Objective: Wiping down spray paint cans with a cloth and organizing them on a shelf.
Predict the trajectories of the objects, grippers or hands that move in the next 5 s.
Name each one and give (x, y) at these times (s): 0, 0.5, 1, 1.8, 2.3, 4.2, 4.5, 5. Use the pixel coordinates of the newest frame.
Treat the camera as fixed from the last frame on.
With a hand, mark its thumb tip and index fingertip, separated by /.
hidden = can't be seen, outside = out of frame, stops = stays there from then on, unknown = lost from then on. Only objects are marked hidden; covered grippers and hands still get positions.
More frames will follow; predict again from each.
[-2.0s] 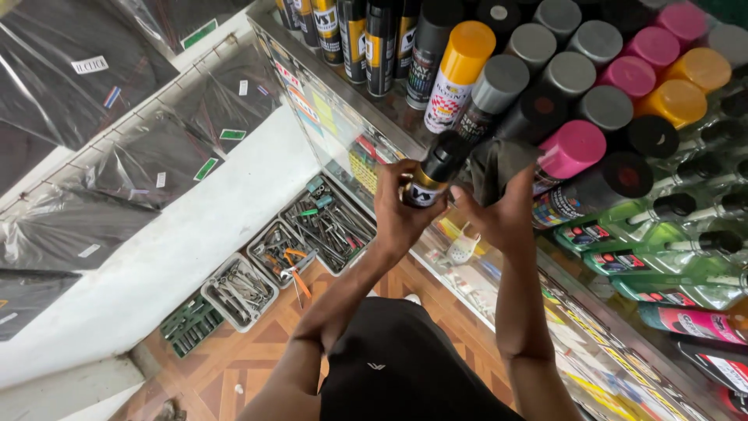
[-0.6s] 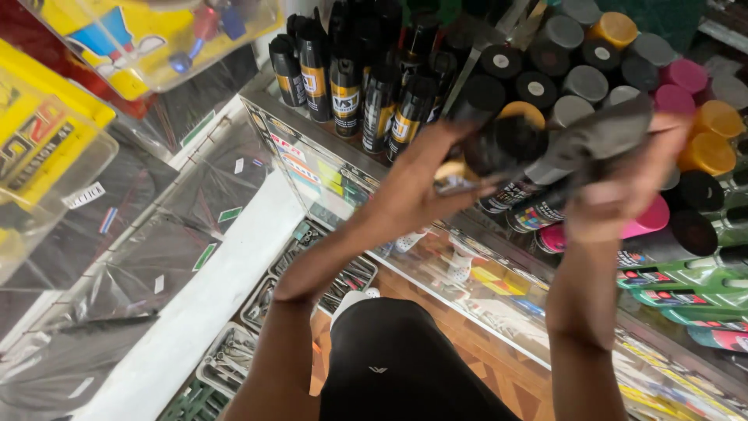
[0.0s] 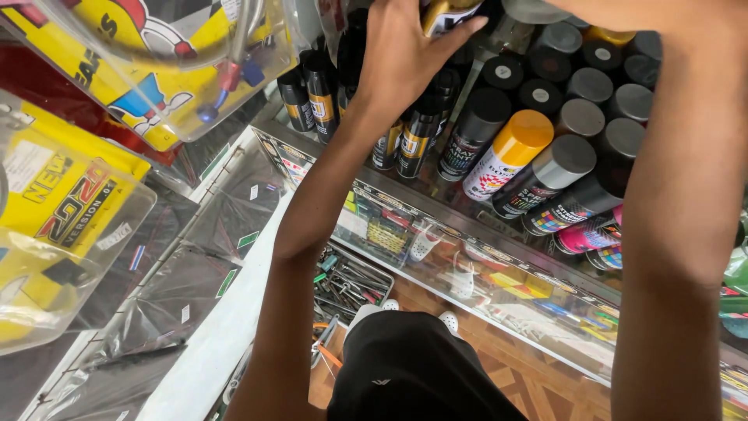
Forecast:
black and gold spray can: (450, 14) (425, 8) (428, 32) (418, 67) (419, 69) hidden hidden hidden
black and gold spray can: hidden hidden hidden hidden hidden (495, 51) (478, 188) (525, 310)
dark grey cloth: (545, 67) (501, 17) hidden hidden hidden hidden (537, 126) (557, 269)
left hand: (476, 22)/outside (445, 33)/outside (438, 66)/(418, 1) (406, 74)/(414, 22) (400, 56)/(413, 14) (510, 93)/(482, 16) (478, 202)/(469, 167) (527, 313)/(495, 278)

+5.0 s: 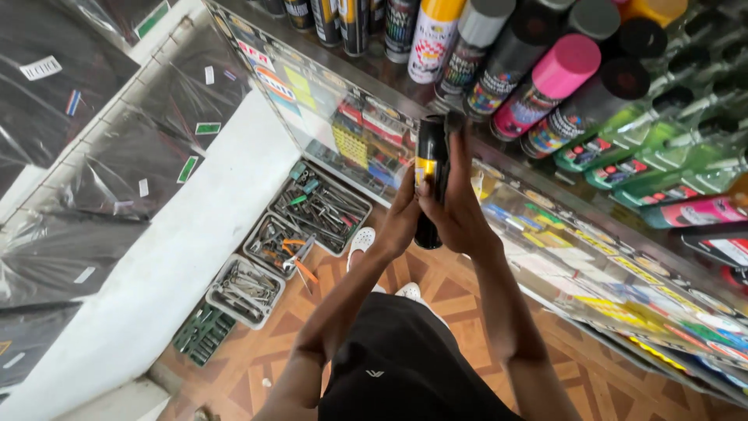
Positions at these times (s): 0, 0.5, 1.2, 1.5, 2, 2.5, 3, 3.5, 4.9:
black and gold spray can: (430, 178) (423, 200) (379, 173) (389, 188) (390, 186) (390, 178) (380, 166) (343, 139) (353, 171)
dark grey cloth: (455, 126) (433, 150) (391, 224) (404, 124) (418, 122) (410, 135) (400, 130) (346, 161) (362, 132)
left hand: (431, 179)/(416, 158) (418, 201)/(417, 173) (366, 176)/(367, 156) (381, 190)/(390, 171) (381, 178)/(391, 164) (379, 165)/(394, 154) (373, 154)/(378, 146) (336, 142)/(340, 127) (347, 178)/(354, 152)
right hand: (420, 193)/(448, 138) (406, 239)/(427, 173) (370, 290)/(378, 231) (374, 216)/(397, 144) (371, 209)/(404, 140) (371, 202)/(406, 140) (354, 209)/(389, 152) (311, 221)/(339, 165) (326, 184)/(348, 135)

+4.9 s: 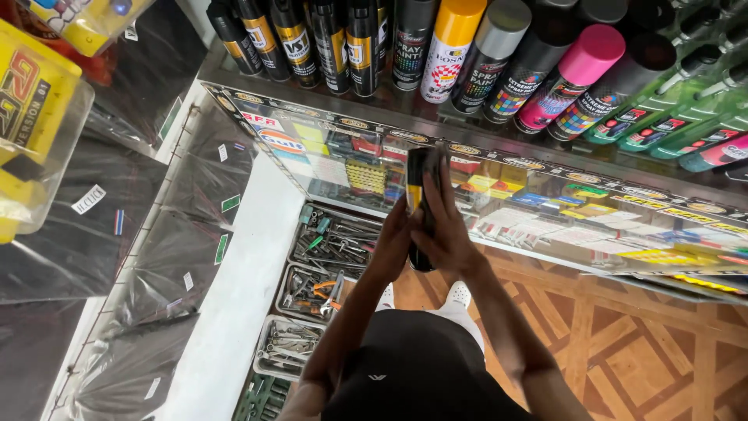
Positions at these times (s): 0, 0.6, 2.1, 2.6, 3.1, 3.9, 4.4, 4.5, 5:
black and gold spray can: (420, 206) (483, 203) (483, 186) (481, 192) (504, 203) (495, 201) (496, 197) (497, 201) (498, 193)
dark grey cloth: (436, 170) (504, 147) (507, 205) (506, 189) (532, 148) (524, 204) (533, 180) (531, 200) (524, 176)
left hand: (417, 214)/(414, 186) (486, 213)/(475, 182) (489, 196)/(475, 174) (487, 200)/(469, 179) (504, 205)/(491, 181) (501, 204)/(488, 185) (510, 202)/(489, 184) (508, 202)/(489, 193) (508, 188)/(494, 176)
right hand: (411, 229)/(424, 176) (482, 223)/(494, 161) (496, 274)/(503, 216) (489, 257)/(506, 196) (500, 235)/(523, 168) (509, 281)/(516, 215) (510, 260)/(527, 194) (513, 276)/(524, 214) (507, 253)/(517, 190)

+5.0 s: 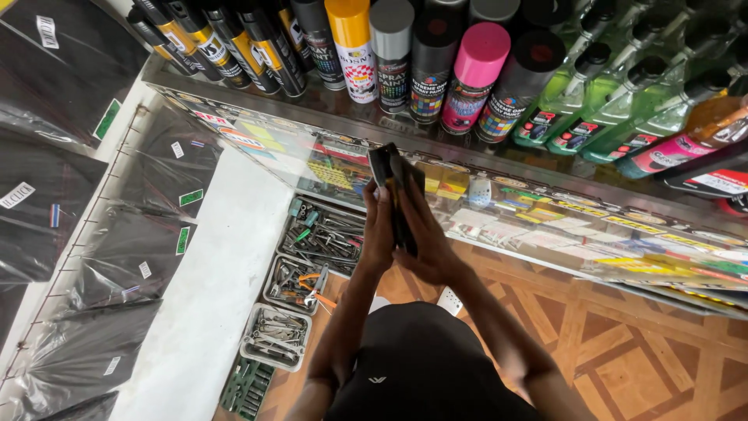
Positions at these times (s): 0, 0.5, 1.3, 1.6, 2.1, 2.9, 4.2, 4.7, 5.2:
black and gold spray can: (390, 194) (389, 191) (381, 186) (378, 191) (410, 191) (415, 204) (415, 240) (415, 253) (378, 188)
dark grey cloth: (408, 178) (407, 179) (425, 247) (434, 233) (451, 210) (454, 190) (439, 195) (430, 189) (414, 226)
left hand: (392, 189)/(393, 177) (384, 187)/(385, 177) (359, 168)/(349, 165) (356, 173)/(355, 163) (433, 202)/(401, 176) (427, 220)/(400, 189) (413, 231)/(427, 226) (423, 235)/(435, 231) (373, 190)/(368, 169)
right hand: (391, 254)/(400, 192) (387, 253)/(396, 188) (426, 290)/(429, 218) (414, 303)/(417, 232) (445, 243)/(452, 211) (411, 249)/(428, 197) (410, 234)/(426, 212) (414, 232)/(429, 192) (405, 244)/(410, 207)

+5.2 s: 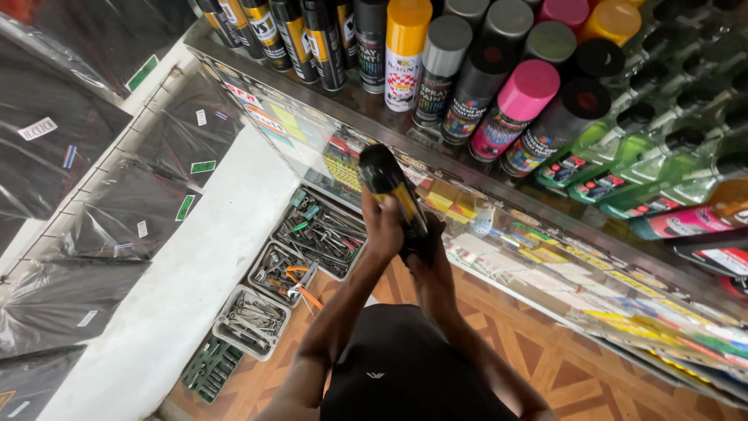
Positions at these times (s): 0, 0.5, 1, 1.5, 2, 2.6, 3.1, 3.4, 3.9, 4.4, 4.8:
black and gold spray can: (396, 196) (421, 195) (422, 188) (414, 129) (381, 115) outside outside outside outside outside outside
dark grey cloth: (423, 240) (446, 254) (482, 194) (445, 96) (404, 63) outside outside outside outside outside outside
left hand: (392, 197)/(390, 176) (430, 200)/(411, 169) (454, 195)/(415, 163) (421, 158)/(409, 110) (377, 129)/(395, 85) outside outside outside outside outside outside
right hand: (411, 256)/(422, 221) (454, 260)/(451, 236) (471, 206)/(478, 184) (426, 146)/(431, 59) (372, 105)/(370, 46) outside outside outside outside outside outside

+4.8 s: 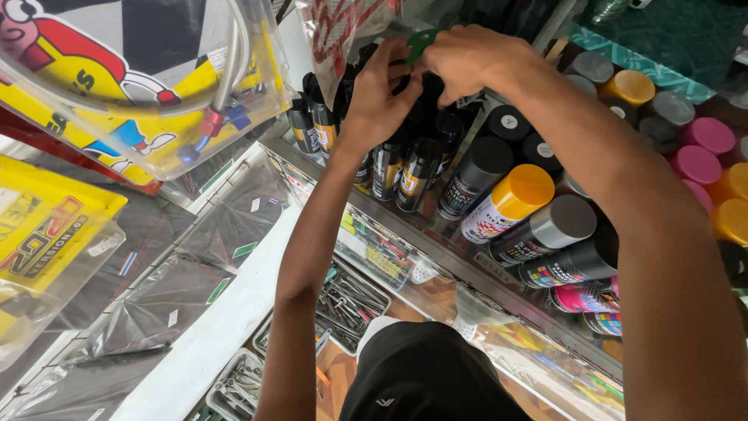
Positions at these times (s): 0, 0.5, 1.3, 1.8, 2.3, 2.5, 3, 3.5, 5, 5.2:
black and gold spray can: (345, 143) (345, 143) (345, 143) (356, 136) (350, 144) (336, 151) (444, 251) (492, 298) (479, 270) (495, 278)
dark grey cloth: (470, 101) (475, 98) (589, 79) (450, 311) (454, 339) (450, 334) (523, 306) (541, 296) (514, 289) (545, 259)
left hand: (417, 83)/(406, 44) (415, 81)/(408, 43) (368, 148)/(334, 119) (375, 158)/(342, 131) (375, 160)/(342, 134) (368, 163)/(336, 142) (457, 283)/(433, 235) (507, 333)/(493, 281) (496, 308)/(472, 261) (505, 318)/(491, 265)
right hand: (451, 100)/(428, 77) (460, 102)/(425, 71) (559, 78)/(568, 39) (439, 308)/(437, 293) (451, 347)/(451, 346) (452, 333)/(455, 340) (541, 329)/(541, 317) (505, 319)/(553, 282) (471, 316)/(510, 286) (490, 305)/(546, 265)

